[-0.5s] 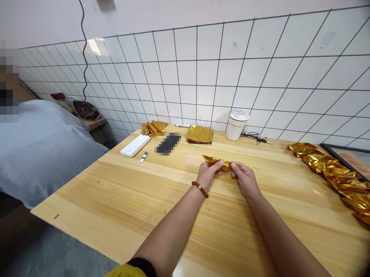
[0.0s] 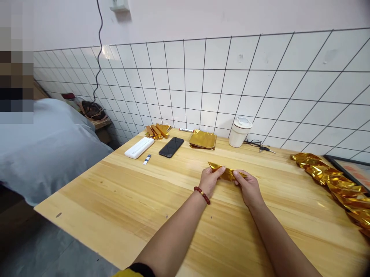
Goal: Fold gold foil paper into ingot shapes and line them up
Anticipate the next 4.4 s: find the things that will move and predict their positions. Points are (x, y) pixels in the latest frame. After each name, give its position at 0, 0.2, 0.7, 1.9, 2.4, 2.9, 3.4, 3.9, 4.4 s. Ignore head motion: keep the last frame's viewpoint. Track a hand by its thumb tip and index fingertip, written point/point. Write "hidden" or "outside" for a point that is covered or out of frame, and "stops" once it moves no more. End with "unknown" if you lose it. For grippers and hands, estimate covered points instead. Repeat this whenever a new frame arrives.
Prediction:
folded gold foil ingot: (228, 174) (228, 172) (229, 171) (218, 192) (212, 226) (212, 228) (216, 201) (218, 171) (224, 173)
left hand: (228, 168)/(226, 168) (226, 167)/(225, 168) (226, 167)/(225, 167) (214, 191)/(212, 188) (213, 226)/(209, 215) (208, 232)/(205, 221) (214, 199)/(210, 199) (217, 168)/(213, 171) (221, 175)/(220, 174)
right hand: (233, 171)/(232, 174) (235, 171)/(233, 172) (235, 172)/(236, 176) (235, 199)/(243, 185) (242, 229)/(246, 207) (227, 248)/(234, 216) (232, 211)/(235, 199) (250, 178)/(241, 180) (229, 178)/(231, 178)

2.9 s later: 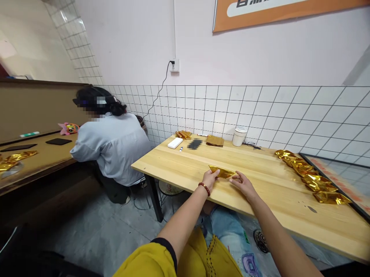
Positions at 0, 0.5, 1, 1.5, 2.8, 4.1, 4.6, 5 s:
folded gold foil ingot: (223, 173) (225, 164) (226, 153) (229, 154) (228, 156) (226, 156) stops
left hand: (222, 170)/(219, 171) (224, 160)/(222, 163) (225, 151)/(223, 153) (227, 155)/(226, 154) (222, 150)/(222, 152) (227, 157)/(221, 150) (226, 157)/(221, 150) (223, 156)/(220, 151)
right hand: (230, 179)/(234, 172) (233, 167)/(235, 167) (243, 156)/(239, 160) (232, 156)/(233, 158) (233, 155)/(234, 156) (229, 158)/(232, 155) (227, 157)/(229, 156) (226, 157)/(226, 157)

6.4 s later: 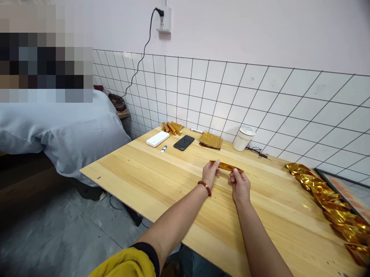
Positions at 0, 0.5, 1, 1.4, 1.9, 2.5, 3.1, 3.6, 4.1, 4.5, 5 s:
left hand: (220, 160)/(218, 165) (221, 160)/(219, 166) (224, 163)/(220, 166) (225, 164)/(220, 166) (221, 162)/(219, 159) (220, 163)/(221, 162) (224, 162)/(220, 166) (225, 163)/(221, 167) (226, 164)/(222, 168) (225, 165)/(222, 167) (222, 163)/(220, 166)

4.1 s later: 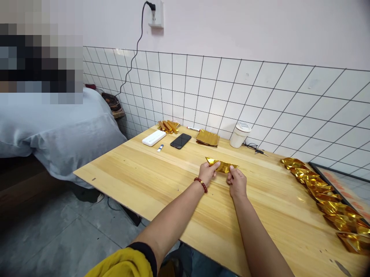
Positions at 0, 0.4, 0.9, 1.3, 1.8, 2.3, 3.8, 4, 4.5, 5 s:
left hand: (222, 162)/(219, 165) (222, 162)/(219, 165) (219, 160)/(217, 164) (215, 156)/(216, 160) (217, 165)/(220, 160) (225, 170)/(224, 163) (218, 163)/(216, 160) stops
right hand: (230, 166)/(231, 175) (229, 166)/(231, 174) (230, 165)/(230, 172) (230, 166)/(230, 171) (225, 168)/(229, 161) (227, 169)/(230, 163) (232, 166)/(229, 164) stops

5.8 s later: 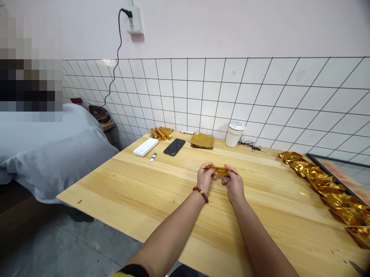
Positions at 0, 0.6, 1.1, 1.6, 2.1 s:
left hand: (215, 169)/(212, 164) (212, 162)/(213, 164) (214, 162)/(216, 167) (212, 163)/(209, 160) (209, 161)/(210, 162)

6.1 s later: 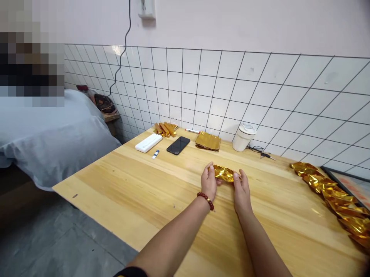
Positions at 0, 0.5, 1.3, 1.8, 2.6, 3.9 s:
folded gold foil ingot: (224, 174) (228, 172) (231, 175) (230, 173) (228, 172) (232, 174)
left hand: (214, 162)/(215, 161) (218, 163)/(219, 162) (224, 164)/(225, 163) (221, 163)/(220, 159) (220, 163)/(213, 159) (225, 171)/(223, 163)
right hand: (236, 171)/(239, 166) (242, 172)/(235, 167) (244, 172)/(237, 168) (238, 173)/(234, 167) (233, 173)/(233, 171) (242, 171)/(239, 168)

